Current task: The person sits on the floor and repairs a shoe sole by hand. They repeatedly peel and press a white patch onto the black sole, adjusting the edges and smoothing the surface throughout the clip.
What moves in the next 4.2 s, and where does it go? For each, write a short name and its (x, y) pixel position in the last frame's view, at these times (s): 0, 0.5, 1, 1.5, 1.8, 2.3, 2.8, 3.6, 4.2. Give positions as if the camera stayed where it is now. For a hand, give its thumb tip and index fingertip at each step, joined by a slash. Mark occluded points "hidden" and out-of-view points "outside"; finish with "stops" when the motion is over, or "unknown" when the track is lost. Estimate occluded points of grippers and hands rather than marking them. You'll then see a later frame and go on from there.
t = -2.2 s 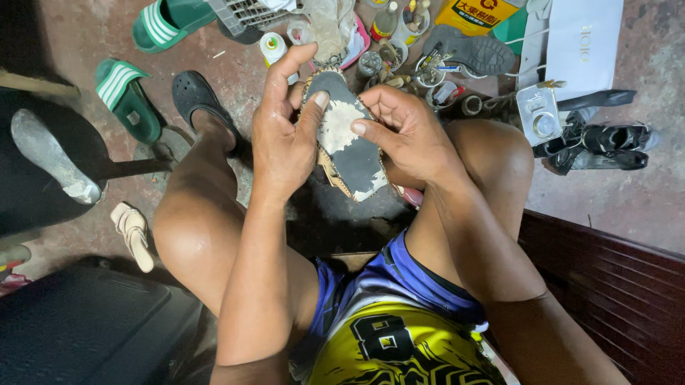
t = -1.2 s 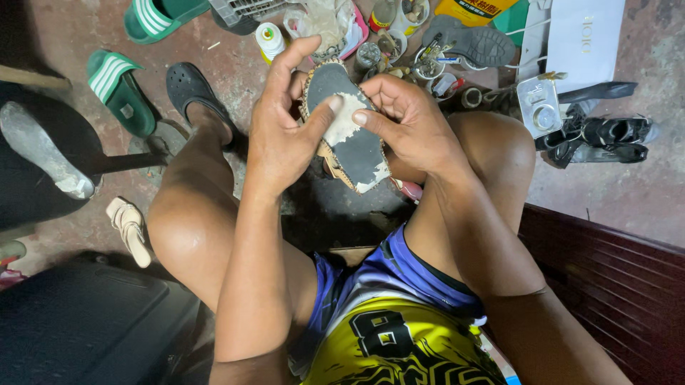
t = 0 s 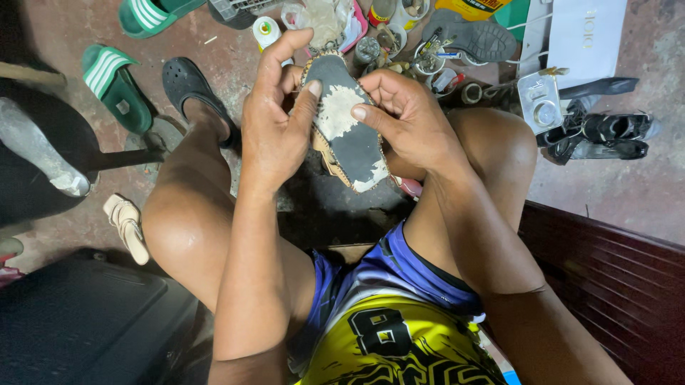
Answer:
left hand: (320, 89)/(304, 36) (323, 98)/(303, 40) (333, 111)/(307, 44) (320, 97)/(308, 44) (331, 97)/(309, 43) (326, 82)/(307, 41) (322, 69)/(307, 41) (320, 68)/(305, 42) (329, 82)/(315, 43)
right hand: (354, 112)/(351, 99) (351, 112)/(348, 101) (352, 111)/(349, 99) (352, 113)/(348, 101) (348, 117)/(344, 105) (346, 118)/(343, 107) (340, 121)/(335, 109) (339, 121)/(334, 109) (344, 118)/(341, 106)

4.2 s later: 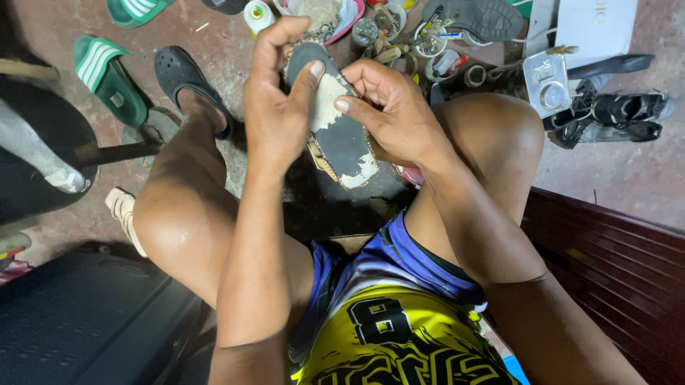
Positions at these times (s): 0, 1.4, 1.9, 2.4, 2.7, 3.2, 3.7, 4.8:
tan sandal with worn black and white sole: (332, 114) (331, 120) (332, 118) (336, 115) (343, 103) (355, 119) (363, 109) (370, 98)
left hand: (320, 67)/(302, 24) (293, 42)/(289, 28) (312, 55)/(295, 28) (315, 59)/(287, 16) (347, 89)/(323, 34) (353, 102)/(342, 39) (359, 96)/(349, 38) (356, 80)/(348, 37)
right hand: (337, 105)/(334, 92) (334, 110)/(329, 98) (334, 108)/(331, 97) (340, 104)/(337, 91) (356, 91)/(352, 70) (361, 79)/(373, 89) (371, 68)/(379, 82) (372, 66)/(376, 74)

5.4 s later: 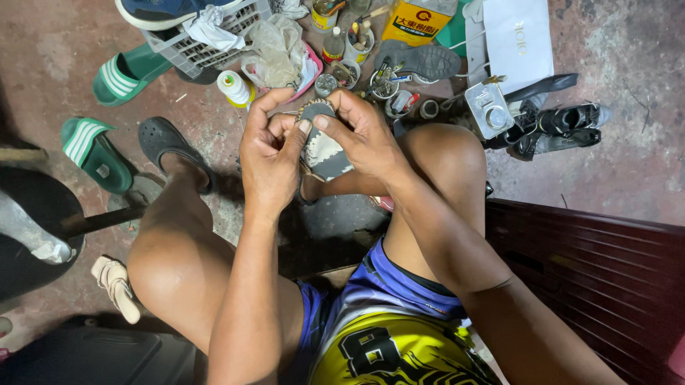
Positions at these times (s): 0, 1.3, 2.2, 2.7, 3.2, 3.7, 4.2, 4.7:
left hand: (307, 125)/(289, 91) (307, 128)/(291, 95) (316, 132)/(297, 102) (315, 134)/(300, 100) (317, 135)/(303, 102) (326, 133)/(307, 98) (334, 138)/(310, 97) (325, 137)/(302, 90)
right hand: (316, 121)/(322, 122) (325, 109)/(329, 122) (318, 126)/(329, 126) (324, 114)/(335, 127) (330, 110)/(341, 127) (332, 105)/(334, 121) (334, 101)/(336, 121) (346, 91)/(341, 107)

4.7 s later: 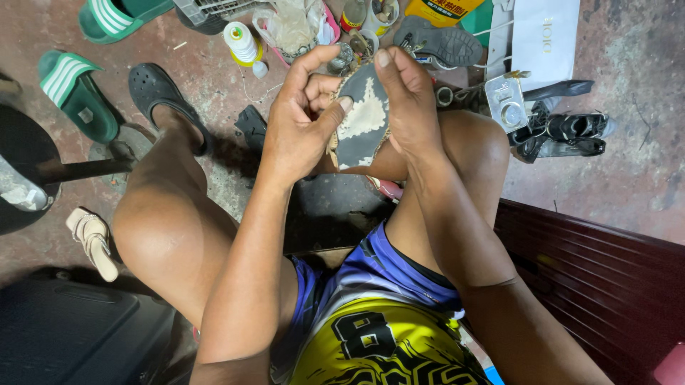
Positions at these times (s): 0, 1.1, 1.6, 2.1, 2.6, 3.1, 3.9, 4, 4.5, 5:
tan sandal with worn black and white sole: (361, 115) (346, 115) (343, 114) (346, 115) (346, 115) (330, 95) (287, 99) (299, 94) (295, 108) (304, 118)
left hand: (350, 106)/(334, 49) (357, 108)/(334, 60) (334, 88)/(323, 50) (342, 96)/(327, 54) (311, 71)/(313, 48) (323, 77)/(315, 75) (254, 68)/(242, 31) (300, 104)/(267, 60) (266, 134)/(259, 107) (288, 140)/(273, 118)
right hand: (380, 57)/(371, 75) (357, 77)/(357, 93) (358, 82)/(357, 88) (355, 73)/(357, 86) (364, 66)/(361, 86) (366, 65)/(350, 61) (307, 135)/(297, 71) (308, 123)/(302, 56) (309, 138)/(311, 74) (303, 137)/(318, 66)

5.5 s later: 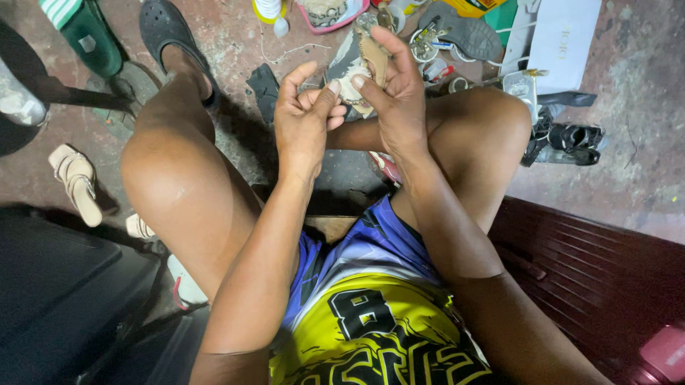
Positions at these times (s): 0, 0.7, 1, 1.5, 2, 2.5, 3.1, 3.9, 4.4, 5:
tan sandal with worn black and white sole: (356, 67) (371, 64) (369, 62) (365, 64) (369, 64) (363, 66) (355, 63) stops
left hand: (337, 82)/(317, 63) (354, 72)/(337, 46) (353, 76)/(325, 43) (357, 67)/(328, 36) (341, 59)/(331, 43) (357, 68)/(329, 40) (326, 48)/(320, 37) (328, 50)/(315, 35) (343, 44)/(326, 28) (338, 42)/(327, 23)
right hand: (346, 75)/(370, 14) (355, 76)/(370, 14) (363, 75)/(377, 22) (347, 73)/(362, 16) (358, 78)/(368, 17) (348, 82)/(354, 28) (338, 88)/(345, 29) (336, 86)/(342, 30) (337, 76)/(350, 17) (340, 79)/(349, 19)

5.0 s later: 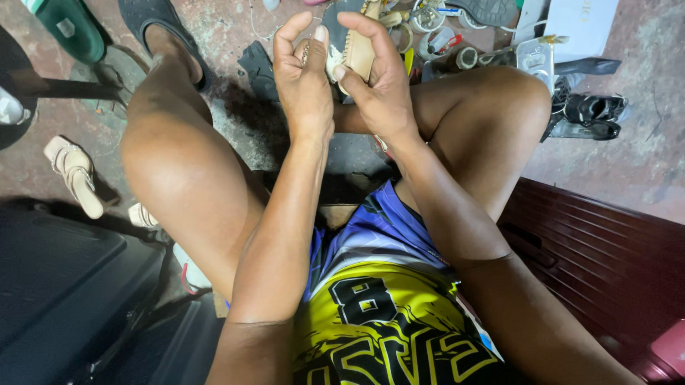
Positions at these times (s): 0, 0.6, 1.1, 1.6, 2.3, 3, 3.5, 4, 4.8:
tan sandal with worn black and white sole: (347, 37) (351, 37) (353, 34) (356, 36) (348, 61) (382, 93) (365, 59) (362, 88) (373, 96)
left hand: (323, 16)/outside (331, 23)/outside (333, 32)/(313, 1) (339, 50)/(321, 23) (319, 38)/(295, 5) (360, 71)/(356, 78) (333, 44)/(327, 29) (344, 46)/(341, 54) (338, 38)/(330, 33)
right hand: (325, 61)/outside (337, 60)/outside (344, 53)/outside (363, 33)/outside (366, 80)/(357, 19) (422, 18)/(410, 13) (379, 57)/(389, 42) (376, 63)/(377, 60) (386, 51)/(385, 59)

